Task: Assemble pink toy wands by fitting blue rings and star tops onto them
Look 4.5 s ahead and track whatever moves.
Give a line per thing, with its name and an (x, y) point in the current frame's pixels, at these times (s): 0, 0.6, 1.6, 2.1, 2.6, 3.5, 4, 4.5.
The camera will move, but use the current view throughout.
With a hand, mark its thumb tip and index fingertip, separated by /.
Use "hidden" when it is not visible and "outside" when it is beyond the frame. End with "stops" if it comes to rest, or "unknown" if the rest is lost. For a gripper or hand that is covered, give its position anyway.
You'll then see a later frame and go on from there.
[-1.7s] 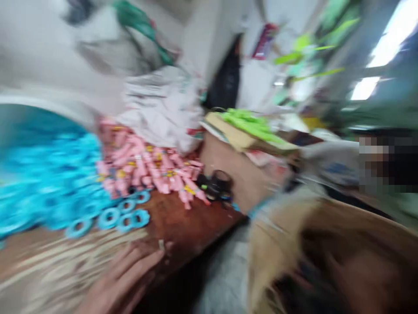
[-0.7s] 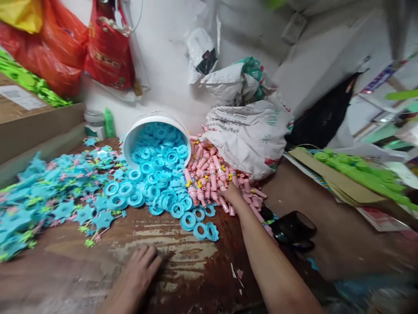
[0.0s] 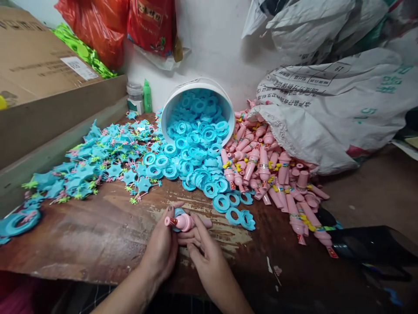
pink toy wand: (184, 222) (179, 247) (202, 256) (203, 254) (189, 233) (204, 236) stops
pink toy wand: (295, 216) (295, 216) (295, 216) (295, 216) (295, 216) hidden hidden (261, 253)
blue plastic ring: (178, 215) (160, 217) (191, 246) (191, 244) (180, 232) (194, 226) stops
blue star top: hidden hidden (171, 228) (171, 228) (171, 227) (177, 213) stops
left hand: (175, 205)/(183, 202) (156, 199)/(167, 199) (170, 235)/(177, 215) (171, 234)/(181, 219) (171, 234)/(183, 218) (155, 212)/(156, 204) unknown
right hand: (186, 240)/(185, 211) (176, 253)/(177, 235) (197, 260)/(193, 249) (196, 259)/(194, 241) (195, 233)/(196, 244) unknown

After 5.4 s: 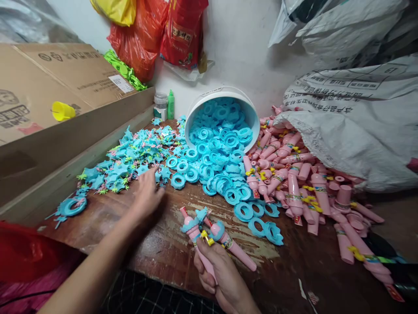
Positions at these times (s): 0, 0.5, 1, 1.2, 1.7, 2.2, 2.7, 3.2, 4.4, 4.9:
pink toy wand: (201, 246) (208, 253) (215, 265) (219, 268) (215, 268) (216, 251) (235, 254) stops
pink toy wand: hidden hidden hidden hidden hidden (284, 192) (296, 194) (305, 189) (203, 244) (213, 268)
blue plastic ring: (190, 227) (194, 241) (203, 254) (207, 259) (203, 259) (204, 247) (220, 236) stops
blue plastic ring: hidden hidden hidden hidden hidden hidden (178, 179) hidden (192, 229) (204, 255)
blue star top: (155, 177) (161, 206) (180, 233) (185, 239) (184, 240) (185, 232) (205, 217) stops
blue star top: hidden hidden hidden hidden hidden hidden hidden hidden (158, 195) (182, 235)
left hand: (165, 187)/(162, 169) (158, 212)/(163, 192) (180, 238)/(187, 220) (186, 245)/(195, 229) (185, 245)/(196, 228) (188, 242)/(192, 217) (181, 185)/(183, 180) (171, 217)/(177, 220) (159, 199)/(163, 187) (181, 242)/(190, 225)
right hand: (197, 236)/(199, 258) (202, 252)/(196, 250) (211, 266)/(204, 252) (215, 271)/(210, 259) (212, 272)/(209, 260) (213, 259)/(209, 247) (310, 200)/(286, 189) (296, 203)/(292, 205) (196, 240)/(194, 235) (210, 266)/(204, 251)

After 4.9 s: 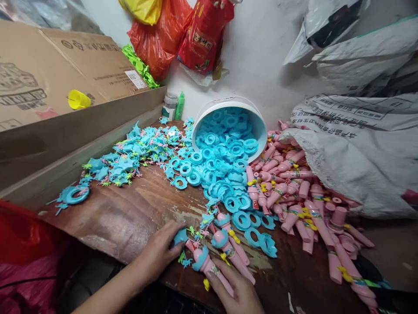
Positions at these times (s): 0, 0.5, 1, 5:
pink toy wand: (214, 273) (206, 261) (198, 245) hidden
blue plastic ring: (201, 259) (198, 257) (191, 245) hidden
left hand: (179, 243)/(189, 227) (180, 244)/(190, 224) (179, 239)/(186, 214) (183, 241)/(194, 227)
right hand: (206, 271)/(201, 254) (204, 266)/(198, 254) (199, 256)/(196, 250) (211, 275)/(208, 257)

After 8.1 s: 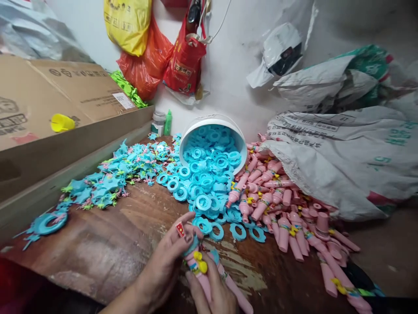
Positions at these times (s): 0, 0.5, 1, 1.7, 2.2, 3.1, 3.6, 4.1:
pink toy wand: (199, 270) (199, 276) (199, 282) (199, 293) (203, 285) (209, 272) (224, 286) (224, 286)
blue plastic ring: (189, 245) (187, 256) (185, 266) (182, 277) (188, 271) (197, 263) (206, 271) (206, 271)
blue plastic ring: hidden hidden hidden hidden hidden hidden (163, 180) (159, 205)
blue star top: hidden (111, 181) (161, 243) (166, 255) (168, 257) (175, 252) (188, 254) (188, 254)
left hand: (193, 238)/(196, 217) (118, 179)/(118, 170) (159, 233)/(163, 213) (164, 264)/(179, 245) (163, 265)/(179, 244) (173, 264)/(181, 233) (165, 186)/(166, 181) (160, 192)/(162, 194)

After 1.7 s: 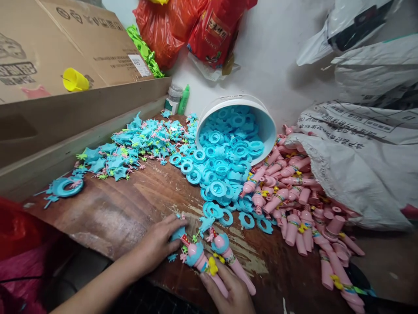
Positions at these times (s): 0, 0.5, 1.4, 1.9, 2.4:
pink toy wand: (209, 270) (213, 264) (219, 254) (231, 268) (231, 268)
blue plastic ring: (195, 255) (200, 251) (208, 244) (216, 253) (216, 253)
blue plastic ring: hidden hidden hidden (178, 161) (179, 186)
blue star top: (178, 232) (179, 234) (188, 232) (201, 235) (201, 235)
left hand: (177, 240)/(192, 226) (175, 241)/(192, 225) (186, 242)/(197, 216) (178, 167)/(181, 162) (182, 173)/(181, 176)

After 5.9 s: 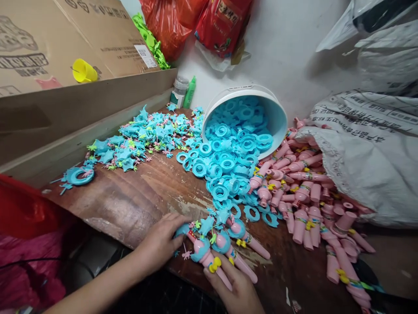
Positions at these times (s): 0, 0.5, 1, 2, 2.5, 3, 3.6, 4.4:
pink toy wand: (213, 265) (210, 265) (221, 275) (248, 300) hidden hidden hidden hidden
pink toy wand: hidden hidden hidden (384, 301) (384, 301) (343, 289) (284, 271) (193, 255)
blue plastic ring: (201, 250) (199, 251) (212, 265) (247, 302) hidden hidden hidden hidden
blue plastic ring: hidden hidden hidden hidden (221, 199) (204, 198) (198, 209) (186, 234)
blue star top: (182, 230) (182, 231) (182, 230) (228, 297) hidden hidden hidden hidden
left hand: (180, 238)/(196, 222) (180, 237)/(195, 222) (182, 235)/(196, 225) (212, 197)/(215, 189) (221, 189)/(236, 187) (201, 193)/(212, 191) (183, 228)/(197, 217) (192, 219)/(191, 202)

